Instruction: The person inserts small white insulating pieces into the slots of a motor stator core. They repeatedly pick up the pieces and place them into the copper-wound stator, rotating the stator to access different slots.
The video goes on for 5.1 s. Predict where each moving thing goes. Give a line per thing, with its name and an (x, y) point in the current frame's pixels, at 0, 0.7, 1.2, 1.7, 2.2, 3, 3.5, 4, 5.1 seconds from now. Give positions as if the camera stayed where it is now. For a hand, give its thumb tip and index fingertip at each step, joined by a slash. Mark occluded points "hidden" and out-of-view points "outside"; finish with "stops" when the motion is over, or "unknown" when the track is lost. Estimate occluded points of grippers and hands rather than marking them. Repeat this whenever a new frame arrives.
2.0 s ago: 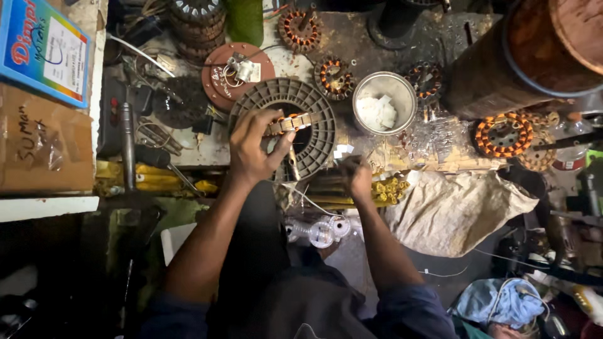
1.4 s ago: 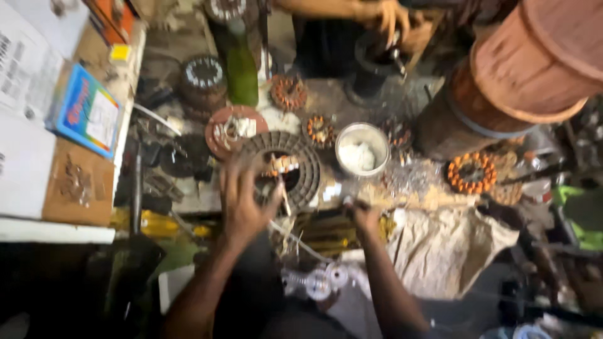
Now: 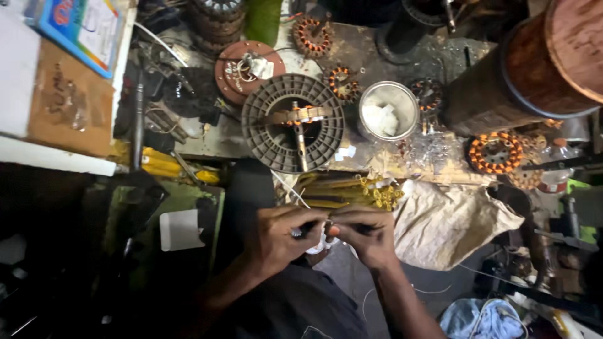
small white insulating piece: (328, 222) (314, 203) (345, 139) (313, 121) (315, 122) (309, 120) (307, 123) (307, 120) (310, 108)
left hand: (323, 228)/(324, 214) (303, 217)/(306, 202) (301, 121)/(291, 102) (300, 121)/(300, 100) (302, 125)/(306, 104) (304, 126)/(302, 107) (300, 126)/(304, 105) (300, 126)/(299, 105) (309, 122)/(305, 102)
right hand: (333, 230)/(332, 222) (319, 216)/(320, 209) (351, 146)/(360, 142) (328, 129)/(327, 121) (330, 125)/(326, 119) (316, 137)/(314, 118) (320, 149)/(310, 125) (320, 126)/(319, 107) (319, 120)/(328, 103)

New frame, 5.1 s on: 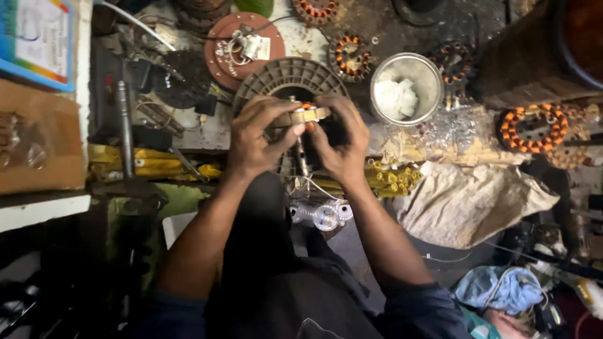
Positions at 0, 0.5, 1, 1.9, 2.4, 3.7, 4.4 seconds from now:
small white insulating piece: hidden (354, 137) (356, 151) (322, 222) (325, 225) (329, 164) (317, 135)
left hand: (301, 128)/(294, 105) (300, 123)/(290, 101) (295, 128)/(285, 99) (322, 229)/(321, 215) (321, 234)/(322, 217) (305, 141)/(288, 101) (304, 134)/(302, 107)
right hand: (313, 123)/(322, 103) (352, 162)/(350, 144) (358, 156)/(361, 150) (326, 227)/(323, 221) (328, 232)/(326, 224) (333, 167)/(337, 159) (327, 143)/(329, 137)

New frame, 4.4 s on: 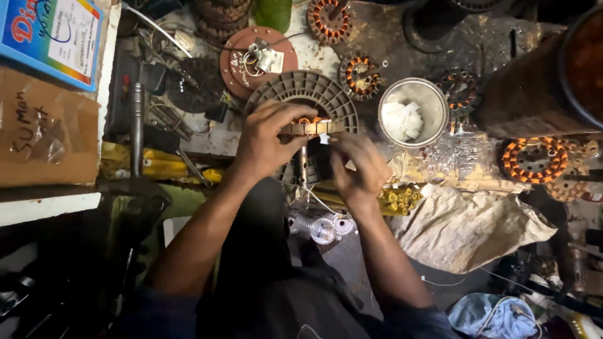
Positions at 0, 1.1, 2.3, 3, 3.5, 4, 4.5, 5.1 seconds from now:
small white insulating piece: (324, 138) (315, 139) (310, 136) (309, 135) (315, 121) (313, 120) (312, 117) hidden
left hand: (312, 137)/(313, 110) (303, 140)/(303, 120) (302, 139)/(307, 112) (312, 137)/(309, 113) (311, 135)/(309, 114) (310, 135)/(309, 112) stops
right hand: (334, 147)/(337, 141) (318, 149)/(321, 137) (321, 140)/(326, 114) (321, 135)/(337, 114) (320, 135)/(334, 114) (323, 134)/(338, 116) (325, 134)/(336, 117) (375, 143)/(390, 135)

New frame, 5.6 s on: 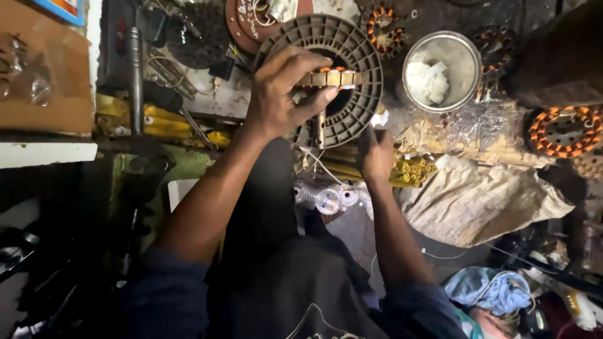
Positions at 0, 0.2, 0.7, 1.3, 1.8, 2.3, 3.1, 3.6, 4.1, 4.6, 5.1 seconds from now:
small white insulating piece: (375, 123) (366, 131) (338, 175) (324, 190) (309, 198) (328, 217) (326, 214) (316, 201) (339, 170) (351, 109) (342, 96)
left hand: (334, 92)/(324, 63) (335, 88)/(324, 58) (326, 176)/(317, 157) (296, 192)/(294, 175) (312, 201)/(311, 180) (333, 226)/(329, 211) (319, 224)/(323, 211) (308, 211)/(311, 195) (325, 167)/(311, 136) (326, 87)/(334, 66) (328, 93)/(341, 65)
right hand: (365, 144)/(369, 126) (368, 142)/(366, 136) (339, 178)/(343, 175) (325, 194)/(328, 192) (311, 203)/(314, 200) (331, 225)/(332, 215) (331, 223)/(330, 214) (322, 210)/(322, 199) (350, 175)/(345, 165) (361, 115)/(364, 114) (356, 106)/(355, 96)

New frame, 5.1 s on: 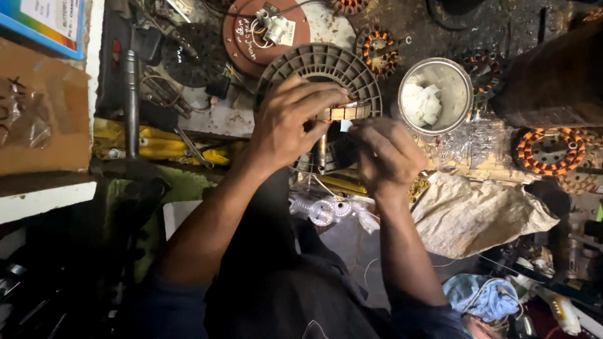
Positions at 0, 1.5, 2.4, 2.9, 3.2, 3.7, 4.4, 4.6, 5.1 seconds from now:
copper-wound stator core with shaft: (332, 113) (330, 112) (333, 110) (333, 111) (335, 111) (335, 109) (339, 111) (338, 118) (335, 137)
small white insulating piece: (346, 125) (338, 122) (334, 121) (337, 120) (336, 120) (337, 102) (335, 103) hidden hidden
left hand: (331, 121)/(344, 96) (325, 128)/(339, 99) (328, 123)/(336, 92) (334, 127)/(335, 93) (335, 121)/(334, 95) (335, 116)/(335, 92) (339, 116)/(339, 91) (331, 129)/(338, 102) (320, 145)/(334, 119)
right hand: (359, 135)/(359, 126) (338, 135)/(340, 123) (345, 122)/(355, 92) (345, 124)/(362, 96) (344, 121)/(363, 96) (346, 117)/(361, 96) (350, 114)/(358, 99) (352, 124)/(359, 107) (354, 139)/(371, 127)

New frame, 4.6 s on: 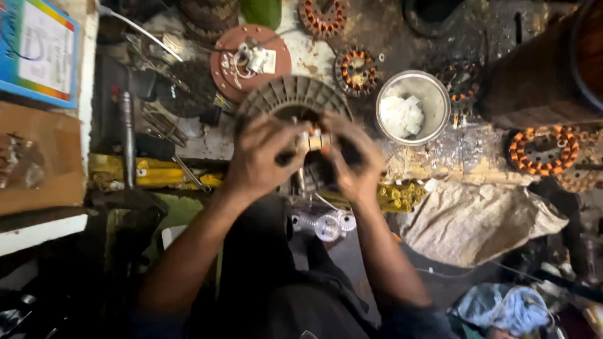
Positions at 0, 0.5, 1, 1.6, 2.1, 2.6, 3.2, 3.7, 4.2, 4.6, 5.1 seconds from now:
copper-wound stator core with shaft: (309, 142) (307, 162) (301, 133) (298, 130) (292, 142) (290, 147) stops
small white insulating piece: hidden hidden hidden hidden hidden (339, 232) (338, 257) (339, 261) (339, 248) (328, 246) (322, 228)
left hand: (305, 152)/(306, 127) (296, 169)/(302, 146) (296, 144)/(303, 114) (291, 142)/(290, 121) (301, 161)/(274, 114) (330, 246)/(331, 233) (332, 264)/(331, 251) (332, 270)/(333, 253) (326, 268)/(334, 251) (314, 264)/(320, 247) (312, 240)/(314, 222)
right hand: (325, 146)/(329, 129) (327, 161)/(342, 148) (321, 149)/(323, 142) (372, 187)/(375, 170) (355, 172)/(355, 166) (345, 231)/(346, 220) (344, 265)/(340, 251) (346, 267)/(344, 254) (341, 253)/(341, 242) (331, 251)/(334, 242) (327, 233)/(330, 215)

